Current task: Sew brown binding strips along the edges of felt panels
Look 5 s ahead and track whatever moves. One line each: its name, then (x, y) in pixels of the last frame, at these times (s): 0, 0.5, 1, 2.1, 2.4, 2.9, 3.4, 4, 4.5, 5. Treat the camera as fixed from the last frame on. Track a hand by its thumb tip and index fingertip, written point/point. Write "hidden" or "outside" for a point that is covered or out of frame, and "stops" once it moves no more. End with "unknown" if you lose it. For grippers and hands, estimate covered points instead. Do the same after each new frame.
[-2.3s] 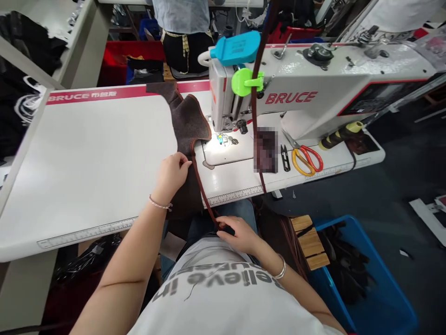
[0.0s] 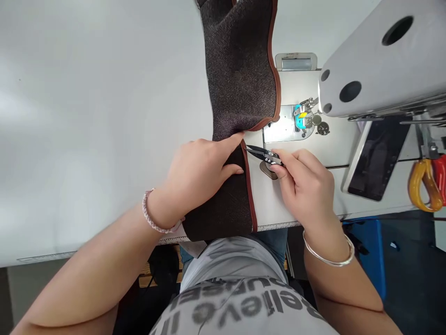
dark felt panel with brown binding: (230, 121) (230, 124) (230, 125) (229, 125) (230, 124) (230, 125) (231, 125) (238, 128) (236, 135) (236, 135)
black thread snips: (265, 155) (259, 154) (258, 154) (261, 155) (260, 155) (256, 159) (255, 160) (312, 198) outside (445, 155)
left hand: (238, 169)/(241, 145) (240, 169)/(238, 145) (239, 168)/(236, 146) (233, 145)/(234, 147) (238, 141)/(231, 151) (238, 139)/(228, 152) (241, 140)/(229, 152) (239, 147)/(233, 149) (182, 205)/(178, 196) unknown
right hand: (276, 165)/(270, 153) (271, 164)/(266, 149) (269, 164)/(265, 150) (271, 165)/(268, 150) (269, 165)/(267, 151) (266, 167)/(263, 155) (266, 167)/(262, 156) (317, 213)/(310, 184) outside (434, 163)/(420, 168)

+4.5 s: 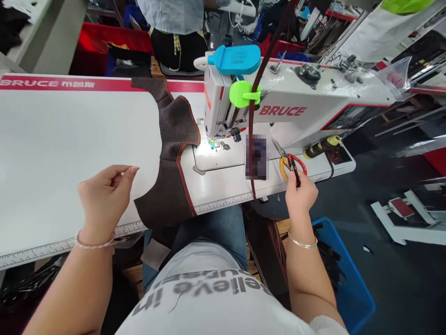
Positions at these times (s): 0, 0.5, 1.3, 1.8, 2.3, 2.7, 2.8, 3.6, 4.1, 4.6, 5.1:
black thread snips: (295, 170) (276, 151) (276, 156) stops
left hand: (136, 168)/(136, 172) (94, 233)/(101, 229) (243, 261)/(250, 262) (219, 256)/(224, 260) (220, 218)/(219, 222) (207, 216)/(211, 227) (208, 228)/(205, 239) (212, 216)/(212, 219) (214, 216)/(214, 223) (217, 217)/(218, 222) (219, 221)/(215, 230)
right hand: (292, 173)/(291, 171) (275, 155)/(279, 160) (215, 269)/(211, 246) (227, 242)/(226, 249) (226, 246)/(219, 256) (205, 235)/(206, 246) (222, 220)/(223, 231) (214, 228)/(214, 240) (215, 228)/(215, 241) (215, 227)/(215, 240) (213, 219)/(211, 231)

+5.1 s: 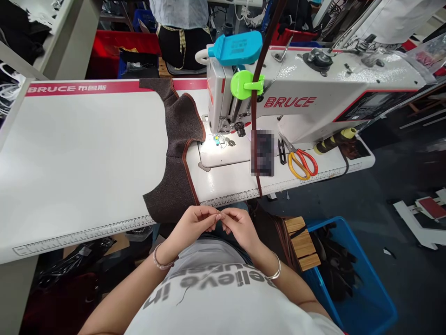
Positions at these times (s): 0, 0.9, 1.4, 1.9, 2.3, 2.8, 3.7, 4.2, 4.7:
dark felt panel with brown binding: (176, 145) (176, 145) (176, 145) (176, 145) (176, 145) (176, 145) (178, 147) (192, 146) (198, 145)
left hand: (223, 217)/(219, 226) (222, 220)/(224, 221) (226, 218)/(229, 209) (239, 220)/(239, 222) (240, 226)/(237, 227) (211, 207)/(212, 204) (186, 182)/(183, 165) (201, 193)/(212, 190) (211, 179)/(201, 156)
right hand: (217, 214)/(216, 226) (223, 217)/(221, 219) (234, 212)/(233, 220) (240, 210)/(243, 224) (239, 222)/(238, 226) (313, 211)/(325, 210) (223, 219)/(218, 212) (211, 211)/(211, 201) (209, 201)/(211, 189)

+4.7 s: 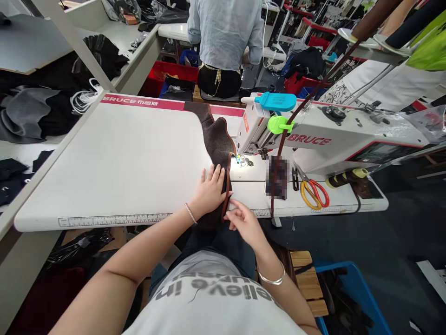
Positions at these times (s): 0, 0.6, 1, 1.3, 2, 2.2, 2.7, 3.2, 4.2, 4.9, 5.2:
dark felt panel with brown binding: (222, 160) (229, 165) (228, 163) (228, 163) (227, 163) (227, 162) (226, 158) (228, 160) (232, 160) (223, 153) (225, 149)
left hand: (230, 192)/(224, 170) (226, 175)/(220, 162) (235, 171)/(232, 169) (235, 171)/(232, 166) (234, 170)/(226, 160) (232, 168)/(222, 156) (233, 179)/(234, 167) (233, 180)/(233, 166) (234, 176)/(234, 176) (230, 165)/(231, 161) (233, 159)/(235, 150)
right hand: (228, 211)/(228, 201) (234, 175)/(232, 177) (234, 172)/(235, 173) (234, 171)/(234, 169) (235, 172)/(237, 169) (235, 171)/(238, 167) (239, 177)/(240, 170) (237, 194)/(234, 188) (241, 205)/(239, 201) (235, 209)/(234, 204) (238, 205)/(236, 199)

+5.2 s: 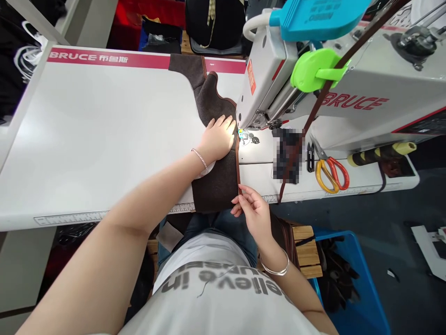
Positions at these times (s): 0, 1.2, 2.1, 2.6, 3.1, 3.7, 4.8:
dark felt panel with brown binding: (222, 123) (243, 137) (228, 130) stops
right hand: (239, 196)/(237, 187) (245, 194)/(239, 182) (247, 189)/(242, 180) stops

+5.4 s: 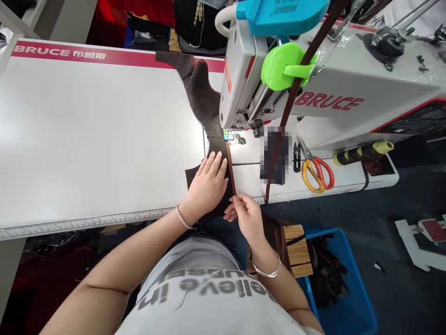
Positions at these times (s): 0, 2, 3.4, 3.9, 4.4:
dark felt panel with brown binding: (216, 140) (217, 145) (217, 145) (217, 145) (193, 149)
left hand: (226, 178)/(227, 160) (228, 179)/(229, 170) (226, 203)/(227, 175) (231, 183)/(236, 171) (221, 202)/(222, 174)

